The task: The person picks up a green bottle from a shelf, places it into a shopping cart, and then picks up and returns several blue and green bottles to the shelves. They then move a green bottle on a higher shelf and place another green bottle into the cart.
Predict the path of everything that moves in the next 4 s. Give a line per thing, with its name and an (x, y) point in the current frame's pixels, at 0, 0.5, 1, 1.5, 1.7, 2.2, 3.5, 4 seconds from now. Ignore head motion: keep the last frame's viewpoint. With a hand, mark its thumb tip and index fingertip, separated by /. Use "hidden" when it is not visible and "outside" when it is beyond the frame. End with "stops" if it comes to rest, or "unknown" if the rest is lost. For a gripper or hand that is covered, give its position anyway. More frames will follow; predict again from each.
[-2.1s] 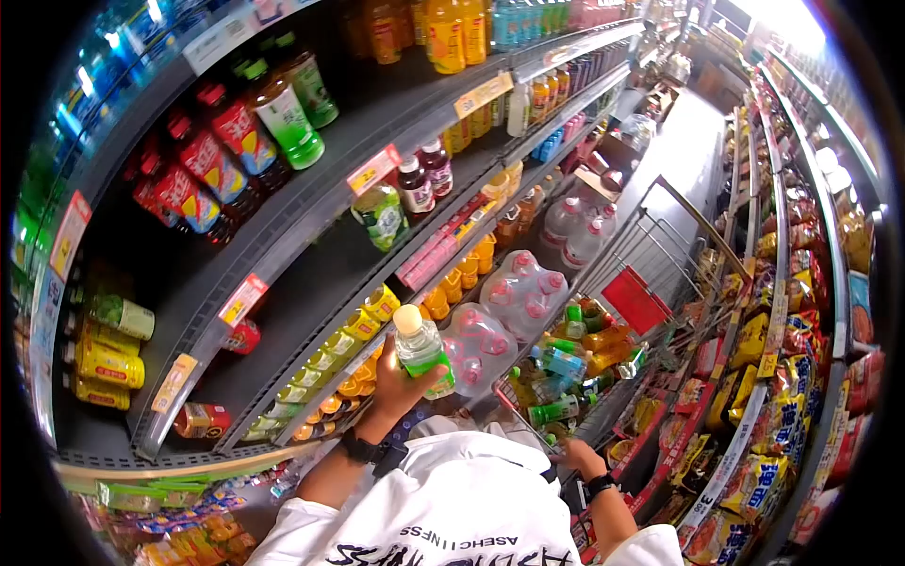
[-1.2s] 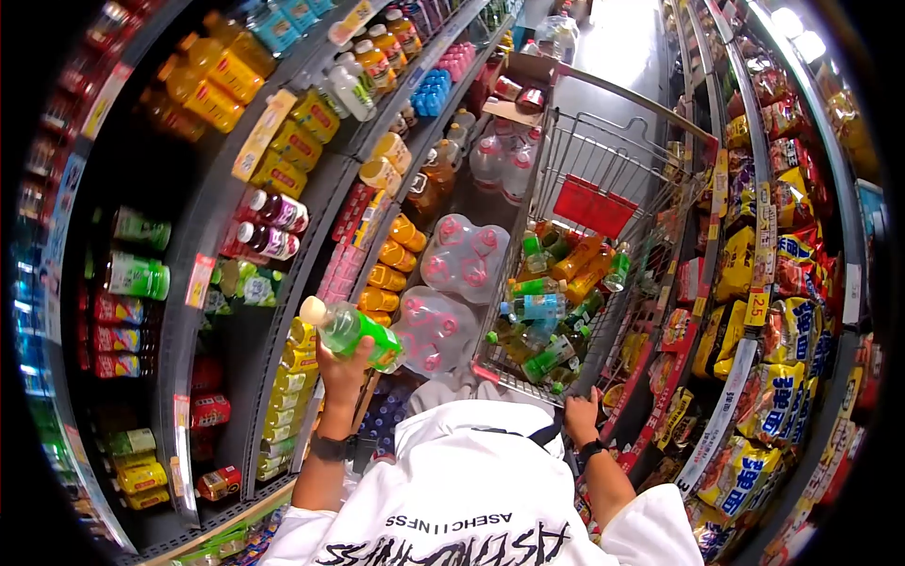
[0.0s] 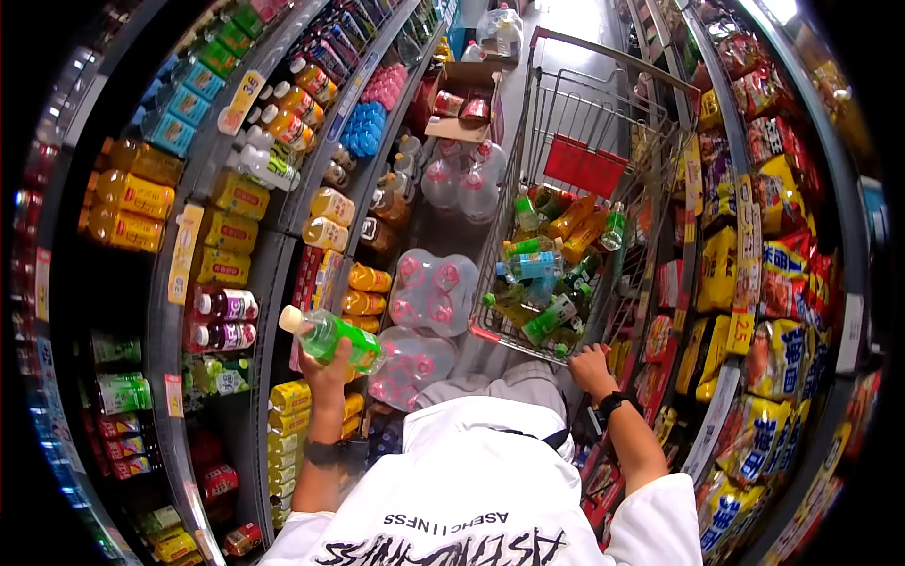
metal shopping cart with red flap: (577, 219) (577, 152) (574, 129) (552, 105) stops
green-label bottle with cream cap: (334, 340) (360, 237) (332, 186) (257, 92) (244, 42) (217, 35) (219, 53) (219, 53)
green-label bottle with cream cap: hidden hidden hidden hidden hidden hidden (519, 116) (296, 5)
left hand: (345, 340)/(318, 323) (369, 233)/(338, 225) (342, 179)/(313, 181) (271, 89)/(239, 97) (251, 32)/(224, 50) (224, 29)/(204, 40) (334, 34)/(315, 26) (308, 9)/(277, 9)
right hand: (573, 367)/(578, 368) (580, 284)/(582, 287) (585, 250)/(586, 250) (541, 155)/(540, 140) (532, 168)/(524, 148) (532, 167)/(535, 149) (528, 108)/(521, 92) outside

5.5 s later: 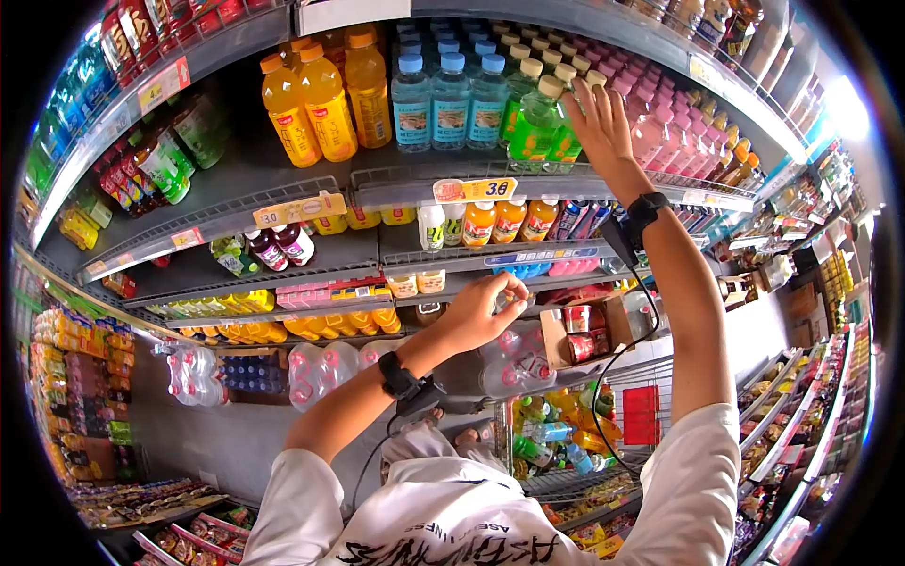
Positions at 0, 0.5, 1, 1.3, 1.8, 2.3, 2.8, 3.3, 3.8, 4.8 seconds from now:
green-label bottle with cream cap: hidden hidden (595, 392) (595, 392) (595, 391) (637, 402) (653, 221) (630, 114) (601, 128) (597, 132)
left hand: (524, 306)/(522, 295) (565, 318)/(564, 310) (581, 372)/(582, 365) (576, 381)/(575, 373) (570, 384)/(567, 376) (626, 401)/(618, 381) (681, 240)/(667, 189) (646, 121)/(636, 75) (611, 117)/(626, 85) (674, 205)/(684, 187)
right hand: (582, 115)/(568, 91) (615, 223)/(621, 186) (602, 446)/(607, 445) (597, 412)/(600, 414) (585, 385)/(594, 400) (618, 416)/(628, 420) (657, 269)/(659, 242) (603, 143)/(636, 136) (580, 157)/(597, 149) (558, 452)/(558, 458)

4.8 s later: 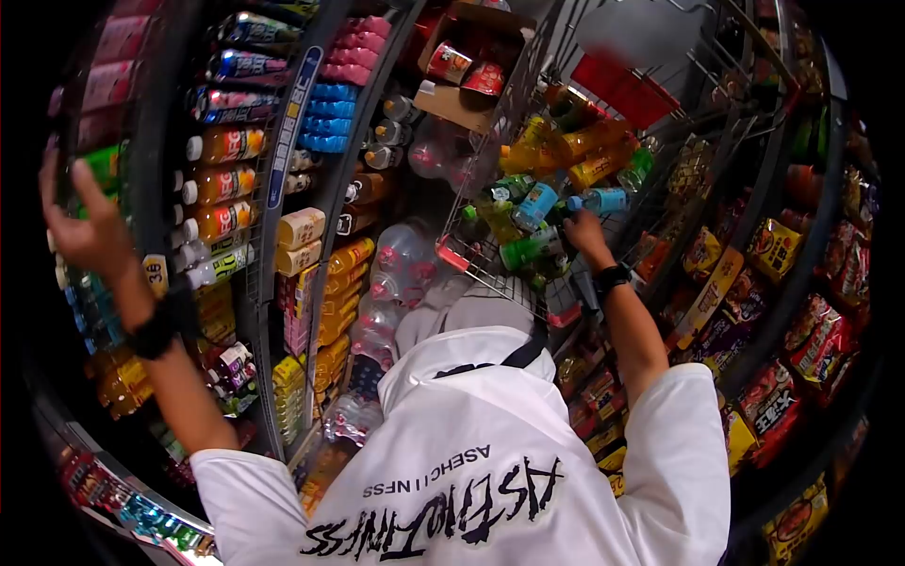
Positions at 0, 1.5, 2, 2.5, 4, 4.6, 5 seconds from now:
light blue drink bottle: (600, 202) (365, 208) (101, 371) (111, 355) (123, 334) (116, 355) (118, 355)
light blue drink bottle: (537, 202) (537, 202) (537, 202) (537, 202) (603, 206) (558, 170) (122, 331)
left hand: (79, 156)/(58, 149) (359, 255)/(322, 203) (105, 366)/(95, 358) (113, 351)/(107, 346) (128, 338)/(132, 336) (126, 364)/(119, 354) (129, 366)/(123, 357)
right hand: (563, 218)/(573, 222) (426, 259)/(413, 214) (414, 298)/(405, 268) (476, 304)/(481, 284) (588, 216)/(584, 194) (538, 187)/(547, 155) (106, 400)/(97, 362)

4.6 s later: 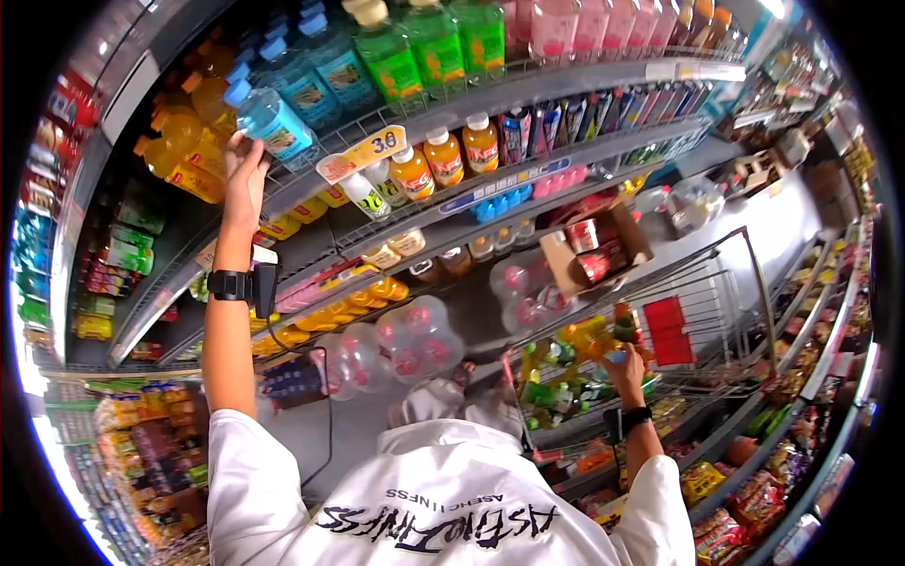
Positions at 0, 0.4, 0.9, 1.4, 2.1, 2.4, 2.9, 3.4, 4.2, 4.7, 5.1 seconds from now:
green-label bottle with cream cap: hidden hidden hidden hidden hidden hidden (641, 387) (638, 390) (640, 388) (644, 388) (674, 292)
light blue drink bottle: (271, 123) (258, 129) (247, 129) (245, 134) (256, 124) (272, 116) (255, 124) (232, 102) (259, 110) (240, 121) (267, 120)
light blue drink bottle: (619, 358) (421, 158) (313, 81) (328, 85) (309, 98) stops
left hand: (255, 142)/(253, 125) (259, 147)/(244, 131) (269, 153)/(250, 128) (263, 153)/(251, 134) (285, 145)/(264, 126) (302, 126)/(288, 129) (272, 132)/(263, 139) (240, 133)/(227, 152) (263, 134)/(254, 147) (259, 135)/(252, 138) (299, 137)/(284, 134)
right hand: (605, 359)/(623, 345) (380, 152)/(446, 134) (267, 57)/(327, 46) (277, 50)/(324, 31) (390, 213)/(431, 212) (622, 350)/(628, 349) (640, 382)/(644, 385) (633, 382)/(634, 384) (633, 382)/(637, 396) (654, 386)/(644, 389) (661, 324)/(665, 292)

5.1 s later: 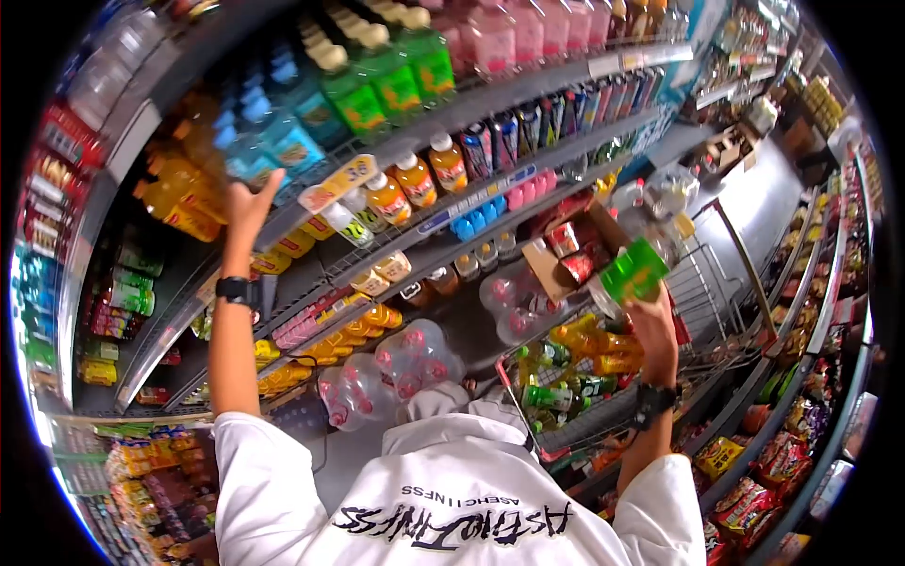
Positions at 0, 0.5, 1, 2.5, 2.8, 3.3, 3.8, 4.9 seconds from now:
green-label bottle with cream cap: (641, 265) (440, 32) (461, 43) (438, 54) (441, 57) (338, 76) (290, 94) (322, 117)
left hand: (281, 173)/(267, 172) (281, 175)/(247, 169) (284, 173)/(246, 167) (358, 106)/(326, 87) (356, 105)/(322, 90) (306, 145)/(283, 142) (272, 118)/(245, 87) (287, 125)/(280, 80)
right hand: (633, 297)/(634, 268) (413, 80)/(430, 26) (448, 72)/(450, 35) (433, 82)/(442, 55) (432, 83)/(442, 58) (330, 117)/(340, 72) (296, 126)/(301, 63) unknown

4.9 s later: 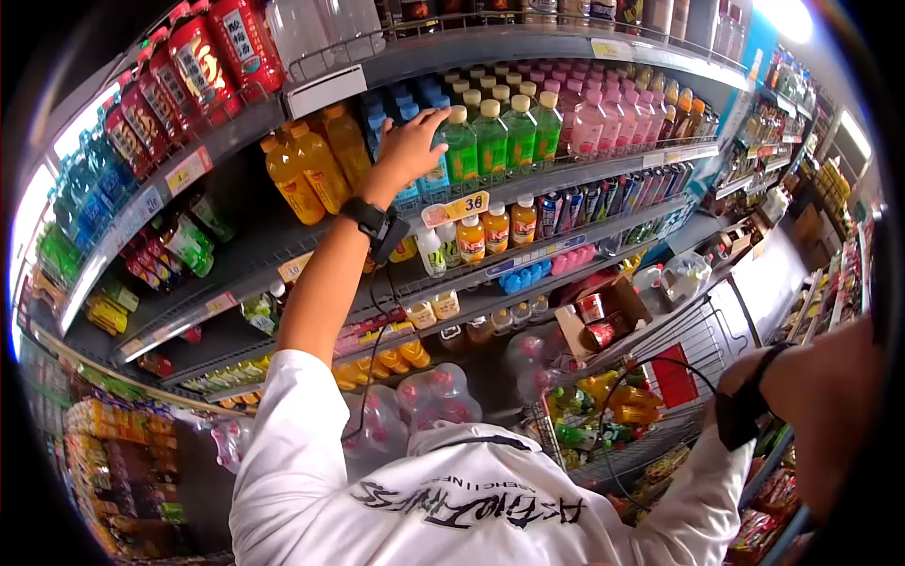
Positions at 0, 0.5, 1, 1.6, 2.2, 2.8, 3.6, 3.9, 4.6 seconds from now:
tea bottle with green cap: hidden hidden hidden (741, 361) (612, 434) (591, 427) (320, 428) (236, 319) (217, 226)

